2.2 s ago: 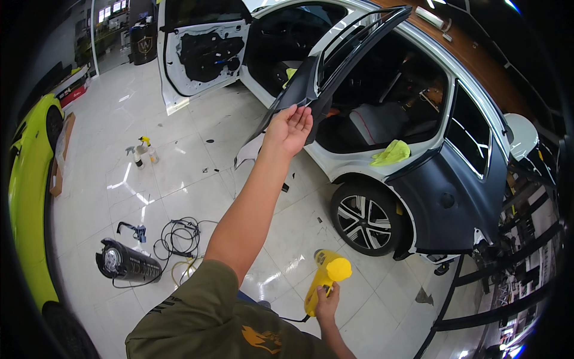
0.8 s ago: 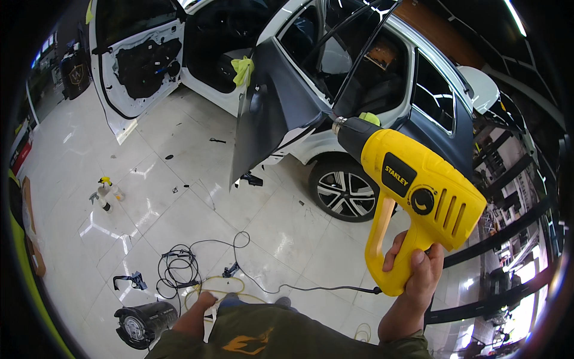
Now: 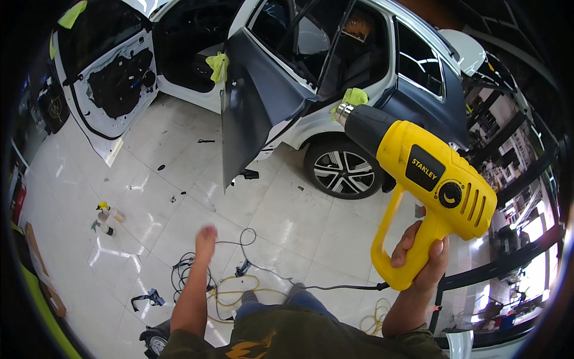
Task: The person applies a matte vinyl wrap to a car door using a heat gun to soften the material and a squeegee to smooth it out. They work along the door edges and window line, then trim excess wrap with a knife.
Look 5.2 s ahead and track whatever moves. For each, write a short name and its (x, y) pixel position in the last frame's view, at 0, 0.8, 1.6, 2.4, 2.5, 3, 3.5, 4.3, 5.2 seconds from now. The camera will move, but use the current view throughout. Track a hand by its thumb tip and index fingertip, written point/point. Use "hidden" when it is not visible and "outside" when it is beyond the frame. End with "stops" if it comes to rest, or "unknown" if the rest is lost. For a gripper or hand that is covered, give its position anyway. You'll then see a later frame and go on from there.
yellow Stanley heat gun: (427, 176) (323, 213) hidden hidden hidden hidden hidden hidden hidden
left hand: (213, 230)/(215, 231) (258, 76)/(262, 79) (254, 84)/(256, 75) (275, 88)/(277, 83) (275, 89)/(276, 84) (275, 92)/(276, 85) (295, 103)/(291, 91) (291, 104)/(287, 91) (283, 102)/(282, 89)
right hand: (445, 241)/(424, 212) (328, 223)/(320, 222) (244, 302)/(245, 304) (300, 118)/(297, 114) (297, 115)/(295, 112) (300, 106)/(297, 110) (296, 105)/(291, 109) (297, 103)/(296, 105) (299, 99)/(300, 96)

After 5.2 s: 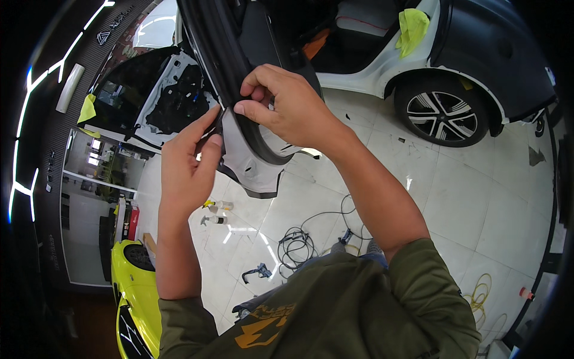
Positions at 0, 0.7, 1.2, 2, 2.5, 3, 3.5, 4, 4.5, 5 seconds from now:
yellow Stanley heat gun: hidden hidden hidden hidden hidden hidden hidden hidden (373, 272) (446, 208)
left hand: (216, 132)/(217, 109) (200, 125)/(201, 114) (214, 125)/(209, 114) (223, 112)/(216, 115) (232, 115)/(220, 109) (221, 153)/(217, 130) (220, 193)/(231, 179) (223, 168)/(227, 157) (229, 161)/(231, 154) (230, 143)/(234, 136)
right hand: (244, 107)/(253, 96) (254, 131)/(257, 120) (271, 162)/(272, 150) (289, 218)/(289, 213) (302, 231)/(303, 228) (314, 230)/(315, 228) (341, 252)/(345, 254) (351, 294)/(355, 294) (370, 287)/(376, 283) (451, 233)/(453, 219)

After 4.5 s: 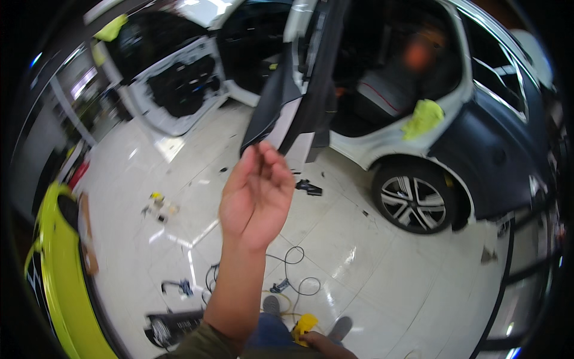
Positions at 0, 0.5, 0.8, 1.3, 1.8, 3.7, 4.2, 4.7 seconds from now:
yellow Stanley heat gun: (305, 326) (403, 279) (433, 280) (443, 286) (397, 305) (383, 306) (353, 301) (298, 345)
left hand: (245, 152)/(254, 145) (251, 136)/(260, 130) (263, 135)/(269, 130) (286, 164)/(292, 161) (251, 273)/(255, 272) unknown
right hand: (299, 339)/(305, 337) (403, 301)/(406, 289) (431, 303)/(430, 294) outside/(431, 316) outside/(371, 346) outside/(375, 328) (341, 307)/(339, 308) (294, 332)/(294, 335)

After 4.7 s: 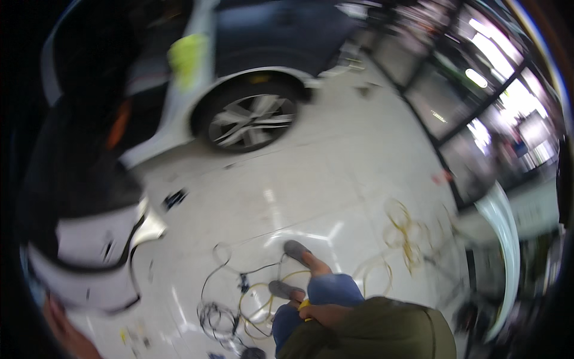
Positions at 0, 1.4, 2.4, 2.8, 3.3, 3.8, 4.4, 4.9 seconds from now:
left hand: (50, 300)/(46, 290) (58, 295)/(52, 283) (48, 277)/(46, 276) (47, 275)/(45, 278) (46, 279)/(43, 277) (62, 298)/(50, 286) (61, 291)/(50, 282) (62, 285)/(51, 277)
right hand: (289, 303)/(293, 304) (63, 285)/(65, 281) (142, 287)/(139, 283) (187, 303)/(185, 299) (225, 286)/(222, 284) (260, 248)/(258, 244) (271, 242)/(268, 237) (258, 274)/(254, 269)

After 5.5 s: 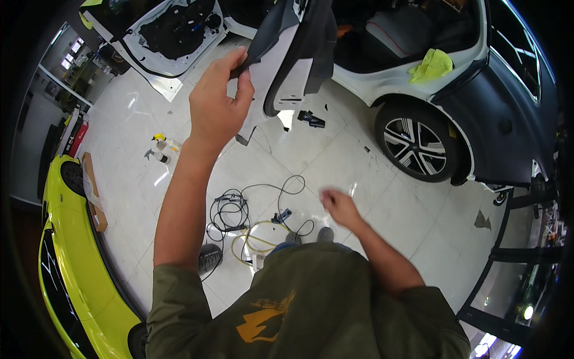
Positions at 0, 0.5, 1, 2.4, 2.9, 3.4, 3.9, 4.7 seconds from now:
left hand: (243, 72)/(245, 50) (234, 70)/(234, 52) (236, 66)/(239, 50) (238, 69)/(242, 54) (242, 67)/(243, 55) (233, 75)/(237, 59) (211, 94)/(207, 77) (296, 281)/(294, 283)
right hand: (322, 198)/(323, 195) (252, 73)/(249, 64) (248, 69)/(246, 62) (253, 68)/(251, 66) (279, 135)/(278, 133) (309, 182)/(308, 180) (352, 196)/(353, 195) (365, 227)/(368, 229)

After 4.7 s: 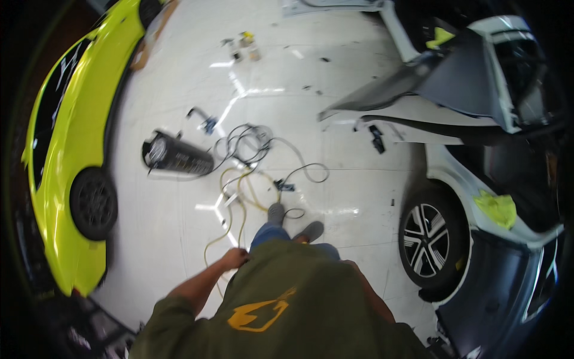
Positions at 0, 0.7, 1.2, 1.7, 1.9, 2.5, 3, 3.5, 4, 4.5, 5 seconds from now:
slim metal utility knife: hidden hidden hidden hidden hidden (413, 231) (415, 262) (401, 238) (403, 200) (405, 154) (394, 148)
left hand: (251, 253)/(248, 253) (260, 237)/(261, 237) (252, 227)/(252, 227) (250, 231)/(249, 229) (271, 223)/(271, 221) (429, 98)/(435, 84) (434, 99)/(443, 84) (420, 92)/(436, 76) (409, 82)/(422, 70) (406, 80)/(422, 71) (394, 67)/(403, 53)
right hand: (338, 262)/(337, 265) (340, 238)/(346, 235) (347, 238)/(352, 236) (338, 235)/(342, 229) (326, 232)/(329, 215) (392, 233)/(394, 221) (414, 284)/(422, 263) (395, 251)/(404, 227) (393, 220)/(405, 198) (394, 175)/(399, 159) (386, 164)/(392, 153)

